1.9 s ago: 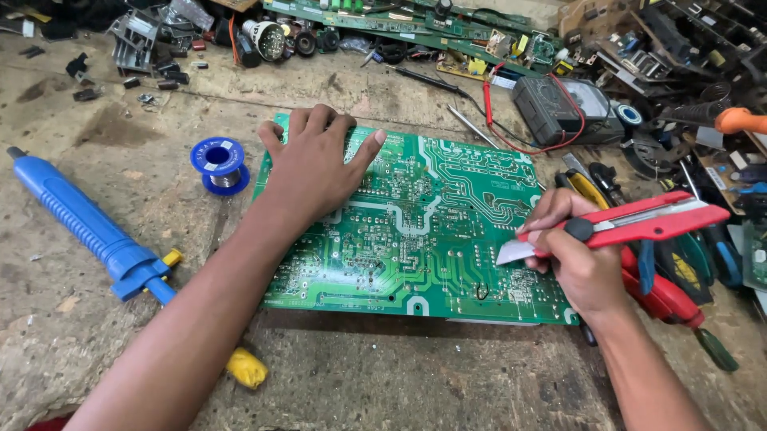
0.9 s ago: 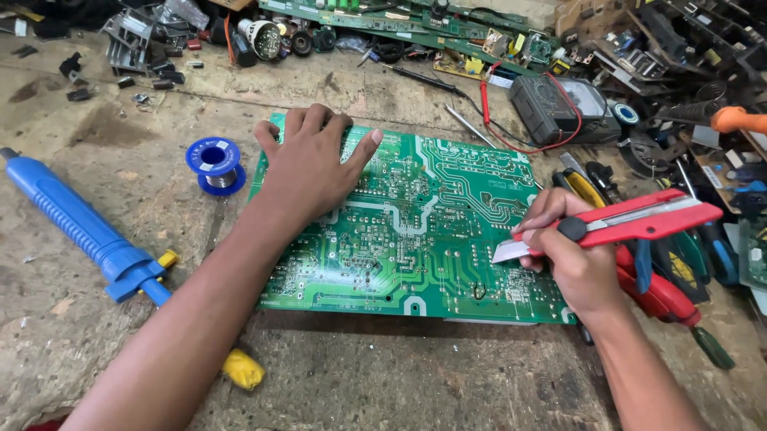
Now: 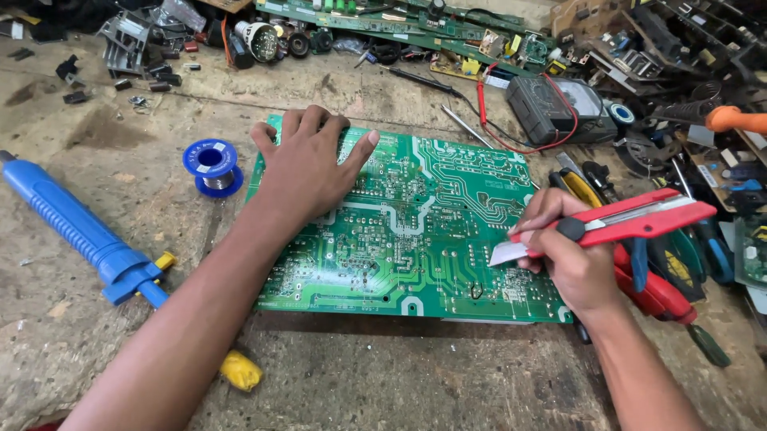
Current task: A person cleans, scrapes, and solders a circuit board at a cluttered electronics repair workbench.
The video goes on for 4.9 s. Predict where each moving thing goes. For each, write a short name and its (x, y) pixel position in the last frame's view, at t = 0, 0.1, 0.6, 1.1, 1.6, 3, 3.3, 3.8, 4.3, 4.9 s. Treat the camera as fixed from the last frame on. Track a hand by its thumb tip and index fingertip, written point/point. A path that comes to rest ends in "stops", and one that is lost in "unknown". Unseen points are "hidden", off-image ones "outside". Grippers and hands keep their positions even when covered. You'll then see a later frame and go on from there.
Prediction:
red utility knife: (609, 223) (610, 228) (612, 223) (604, 191) (538, 205) (518, 205) stops
large green circuit board: (403, 223) (403, 222) (401, 223) (406, 222) (413, 220) (367, 199) (371, 197) (363, 188) stops
blue spool of solder wire: (215, 168) (215, 168) (215, 168) (215, 168) (215, 168) (215, 168) (215, 168) (215, 168) (184, 160) (410, 216)
left hand: (372, 133)/(346, 129) (372, 133)/(346, 129) (372, 132)/(346, 129) (377, 133)/(350, 126) (408, 126)/(367, 111) (254, 285)/(185, 217) (260, 281)/(178, 204) (175, 208)/(204, 151) (200, 183)/(194, 117) (444, 257)/(442, 140)
right hand: (524, 234)/(534, 231) (526, 223)/(531, 224) (531, 223)/(534, 219) (579, 192)/(600, 185) (566, 205)/(565, 219) (515, 258)/(523, 269) (501, 305)/(514, 253) (537, 277)/(537, 260) (562, 262)/(558, 253) (545, 307)/(536, 247)

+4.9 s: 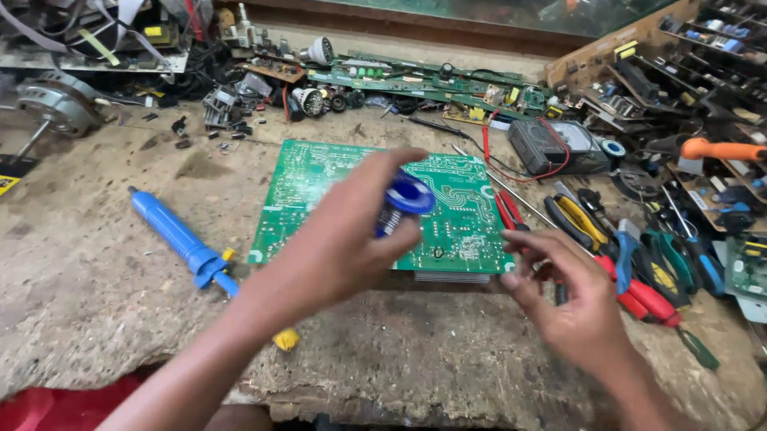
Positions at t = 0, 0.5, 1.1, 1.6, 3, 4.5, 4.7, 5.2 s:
blue spool of solder wire: (401, 204) (454, 275) (427, 276) (434, 281) (377, 229) (369, 229) (370, 230) (376, 231)
orange-handled soldering iron: (696, 148) (696, 148) (696, 148) (718, 145) (525, 259) (506, 262) stops
left hand: (425, 234)/(426, 160) (467, 287)/(479, 226) (443, 295)/(438, 221) (449, 300)/(440, 225) (388, 251)/(386, 216) (381, 249)/(377, 214) (382, 252)/(379, 217) (386, 253)/(383, 217)
right hand: (507, 279)/(503, 239) (483, 299)/(478, 287) (730, 198)/(752, 190) (745, 140)/(748, 133) (536, 263)/(548, 266) (522, 274)/(529, 267) stops

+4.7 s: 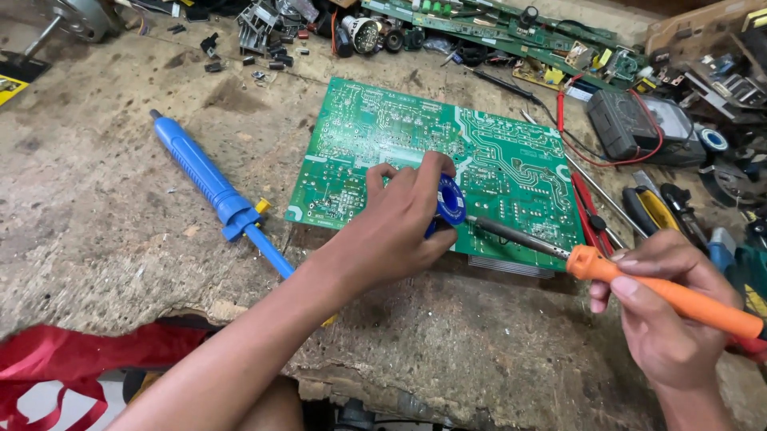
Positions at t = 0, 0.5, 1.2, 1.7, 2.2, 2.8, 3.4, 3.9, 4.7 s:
orange-handled soldering iron: (593, 265) (591, 264) (590, 264) (586, 275) (580, 282) (577, 286) (568, 286) stops
left hand: (449, 231)/(453, 188) (452, 231)/(457, 189) (451, 233)/(457, 189) (452, 231)/(455, 191) (443, 223)/(451, 179) (440, 220)/(444, 175) (440, 221)/(447, 181) (444, 228)/(451, 189) (436, 220)/(442, 182)
right hand: (623, 284)/(632, 281) (623, 285)/(633, 281) (621, 287)/(633, 283) (614, 299)/(624, 287) (603, 304)/(615, 299) (597, 310)/(611, 301) (585, 309)/(601, 306) stops

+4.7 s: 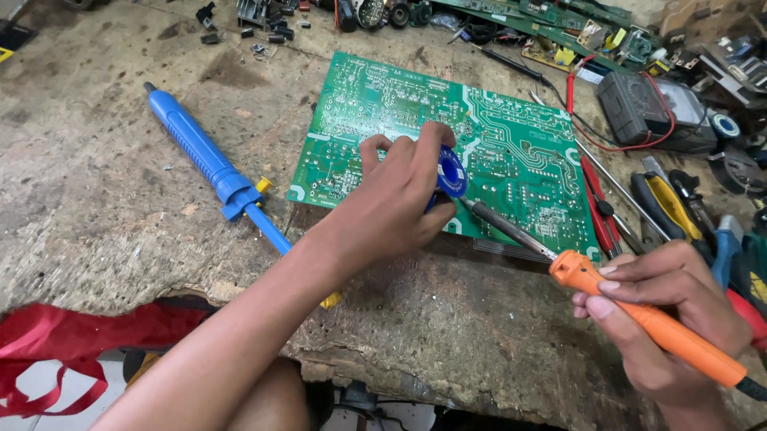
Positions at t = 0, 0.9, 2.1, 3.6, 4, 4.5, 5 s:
blue spool of solder wire: (445, 175) (423, 152) (503, 284) (497, 320) stops
orange-handled soldering iron: (576, 272) (592, 254) (711, 218) (611, 254) (607, 269) (599, 262) (603, 271)
left hand: (444, 201)/(452, 161) (431, 178)/(431, 128) (526, 310)/(530, 271) (431, 111)/(410, 104) stops
right hand: (593, 294)/(607, 293) (623, 274)/(636, 277) (731, 240)/(742, 249) (646, 269)/(646, 252) (644, 287)/(617, 281) (634, 281)/(643, 276) (634, 293)/(614, 282)

